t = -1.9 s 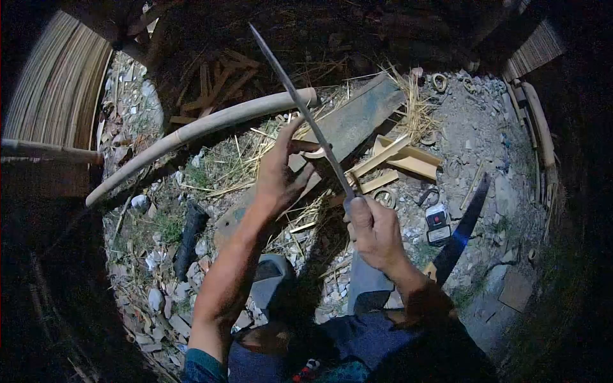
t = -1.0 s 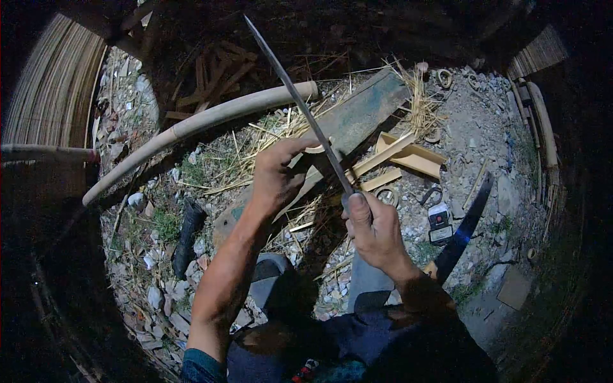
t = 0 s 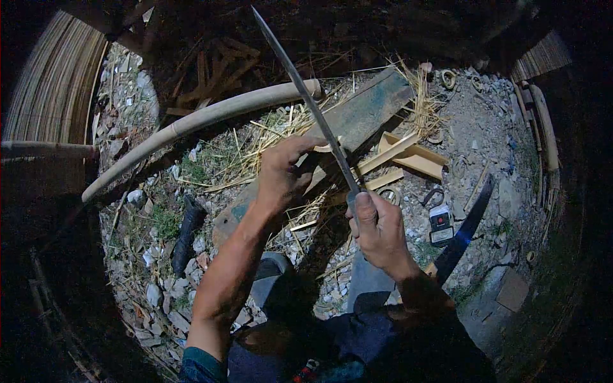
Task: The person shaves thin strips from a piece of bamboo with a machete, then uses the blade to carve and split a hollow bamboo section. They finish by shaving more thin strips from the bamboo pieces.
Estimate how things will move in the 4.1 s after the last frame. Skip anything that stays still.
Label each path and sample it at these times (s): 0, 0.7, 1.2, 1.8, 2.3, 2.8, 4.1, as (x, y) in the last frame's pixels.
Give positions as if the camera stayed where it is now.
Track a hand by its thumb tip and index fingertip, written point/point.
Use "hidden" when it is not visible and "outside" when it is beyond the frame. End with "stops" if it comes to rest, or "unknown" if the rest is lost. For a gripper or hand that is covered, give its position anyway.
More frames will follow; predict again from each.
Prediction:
machete: (323, 124) (315, 123) (314, 147) (408, 162) (429, 180) (429, 178) (454, 180)
short pale bamboo slat: (324, 149) (322, 155) (317, 164) (336, 194) (339, 211) (329, 117) (385, 182)
green bamboo slat: hidden hidden hidden (344, 142) (344, 142) (344, 142) (395, 193)
long pale bamboo slat: (387, 154) (387, 154) (387, 154) (387, 154) (387, 154) (387, 154) (388, 179)
pale bamboo slat: (383, 180) (383, 180) (383, 180) (383, 180) (383, 180) (383, 180) (401, 185)
left hand: (305, 170)/(321, 142) (326, 171)/(326, 138) (337, 98)/(334, 52) (330, 216)/(305, 192) (308, 216)/(309, 205) (334, 154)/(315, 138) (364, 189)/(366, 180)
right hand: (358, 195)/(353, 212) (355, 202)/(356, 213) (339, 191)/(345, 201) (402, 216)/(391, 226) (420, 219)/(410, 228) (421, 219)/(408, 228) (442, 219)/(425, 226)

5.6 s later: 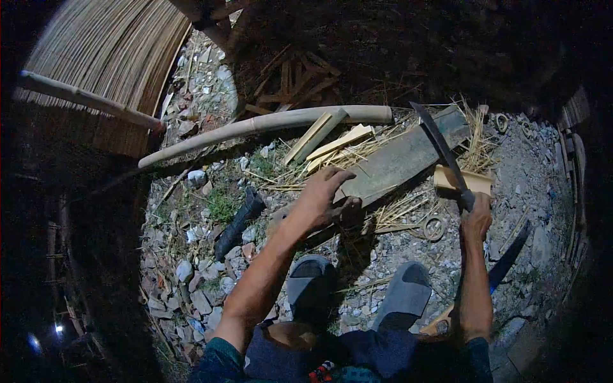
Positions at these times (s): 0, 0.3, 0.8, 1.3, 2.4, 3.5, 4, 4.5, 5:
machete: (445, 153) (442, 150) (418, 125) (382, 117) (367, 139) (367, 177) (369, 180) (362, 197) (385, 185)
hollow bamboo half section: (462, 181) (462, 177) (412, 191) (354, 173) (364, 171) (371, 161) (374, 166) (382, 170) (367, 153)
left hand: (356, 200)/(352, 175) (354, 202)/(354, 180) (393, 227)/(387, 176) (383, 179)/(368, 160) (379, 184)/(367, 167) (375, 182)/(357, 135) (379, 170)/(384, 144) (382, 170)/(385, 163) (357, 176)/(357, 149)
right hand: (469, 206)/(475, 195) (467, 194)/(472, 184) (435, 212)/(444, 196) (386, 223)/(406, 210) (400, 210)/(400, 221) (386, 219)/(390, 223) (387, 224)/(396, 229) (387, 233)/(397, 239) (398, 227)/(408, 235)

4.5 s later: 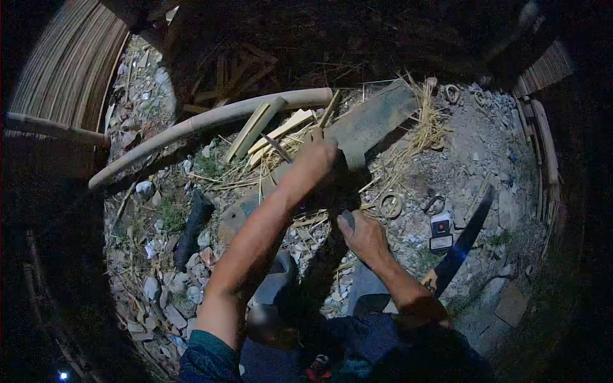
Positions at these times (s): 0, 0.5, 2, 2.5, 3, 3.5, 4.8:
machete: (308, 184) (332, 168) (302, 139) (298, 128) (294, 146) (308, 166) (276, 146)
hollow bamboo half section: (326, 153) (305, 139) (305, 167) (307, 169) (295, 160) (305, 188) (300, 178)
left hand: (327, 153)/(329, 146) (297, 163)/(293, 136) (302, 176)/(306, 159) (304, 178)/(306, 156) (287, 81)/(304, 43) (310, 184)/(311, 132) (290, 192)/(291, 175)
right hand: (340, 218)/(353, 222) (352, 210)/(363, 216) (343, 209)/(352, 214) (342, 209)/(350, 210) (331, 200)/(340, 198) (341, 217)/(343, 207) (323, 212)/(331, 218)

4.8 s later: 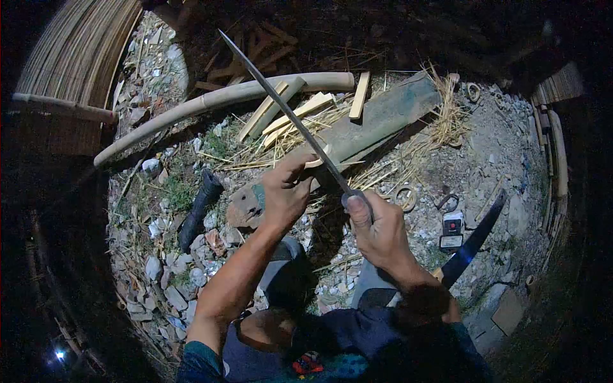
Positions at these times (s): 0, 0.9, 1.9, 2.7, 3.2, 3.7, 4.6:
machete: (299, 126) (304, 119) (288, 131) (376, 167) (422, 176) (421, 207) (333, 160)
hollow bamboo half section: (316, 163) (319, 162) (328, 154) (335, 142) (335, 142) (335, 142) (228, 198)
flat green bamboo strip: hidden hidden hidden (237, 173) (268, 154) (253, 152) (277, 126)
left hand: (308, 177)/(310, 159) (312, 172)/(317, 156) (332, 167)/(309, 109) (236, 166)/(230, 136) (266, 122)/(272, 124) (285, 103)/(280, 92) (217, 193)/(217, 187)
right hand: (346, 201)/(352, 207) (349, 194)/(360, 199) (330, 190)/(349, 180) (394, 211)/(402, 211) (420, 246)/(433, 247) (408, 268)/(426, 269) (339, 200)/(350, 200)

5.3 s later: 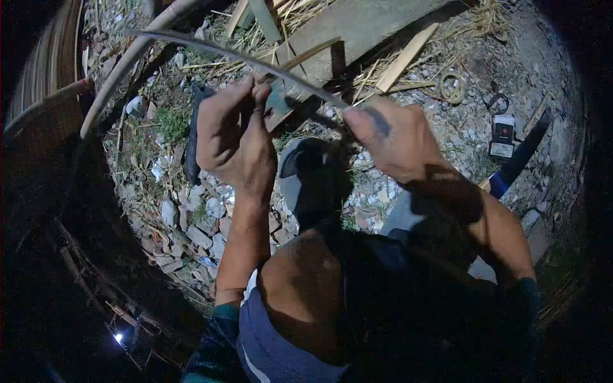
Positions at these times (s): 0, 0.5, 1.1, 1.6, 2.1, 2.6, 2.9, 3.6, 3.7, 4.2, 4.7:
machete: (273, 72) (302, 70) (363, 54) (324, 60) (357, 58) (300, 107) (314, 92) (365, 63) (367, 65) (312, 74) (336, 66)
hollow bamboo half section: (299, 59) (312, 53) (311, 45) (323, 49) (311, 49) (310, 46) (316, 48) (309, 51) (302, 54) (297, 40) (291, 44)
left hand: (260, 93)/(246, 81) (255, 92)/(248, 81) (251, 75)/(245, 74) (262, 75)/(261, 85) (246, 75)/(246, 81) (236, 81)/(238, 75) (247, 81)/(247, 76) (244, 82)/(242, 77) (236, 90)/(236, 85) (228, 82)/(231, 85) (225, 86)/(230, 88)
right hand: (343, 115)/(374, 130) (370, 115)/(400, 130) (410, 99)/(426, 111) (388, 115)/(408, 126) (401, 100)/(418, 115) (378, 145)/(397, 146) (391, 130)/(410, 138) (414, 108)/(429, 120) (413, 111)/(426, 125) (381, 125)/(407, 136) (396, 112)/(419, 121)

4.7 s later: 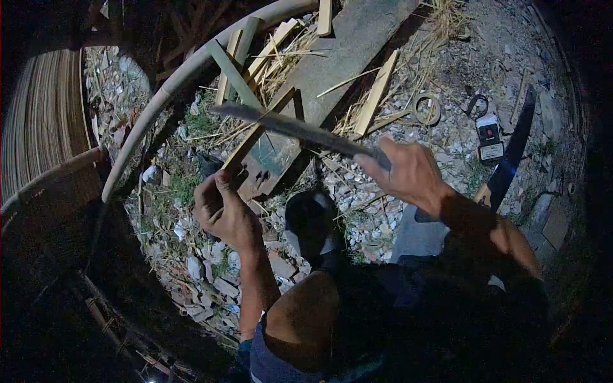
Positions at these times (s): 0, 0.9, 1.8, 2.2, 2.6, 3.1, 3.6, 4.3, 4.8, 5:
machete: (305, 132) (355, 100) (338, 94) (281, 125) (308, 117) (317, 126) (324, 118) (282, 164) (293, 142) (318, 117)
hollow bamboo half section: (258, 131) (248, 131) (266, 100) (252, 106) (248, 109) (267, 113) (278, 118) (272, 116) (269, 122) (266, 124)
left hand: (217, 174)/(222, 172) (270, 108)/(258, 86) (232, 127)/(217, 109) (215, 141)/(199, 127) (209, 142)/(195, 133) (235, 148)/(226, 132) (249, 158)/(240, 140) (239, 162)/(225, 148) (238, 159)/(220, 148) (236, 158)/(220, 146)
right hand: (363, 161)/(389, 160) (404, 139)/(418, 148) (396, 142)/(408, 153) (345, 166)/(375, 170) (366, 151)/(390, 153) (374, 166)/(396, 174) (375, 152)/(397, 162) (359, 194)/(384, 195) (364, 175)/(388, 176) (369, 154)/(392, 159)

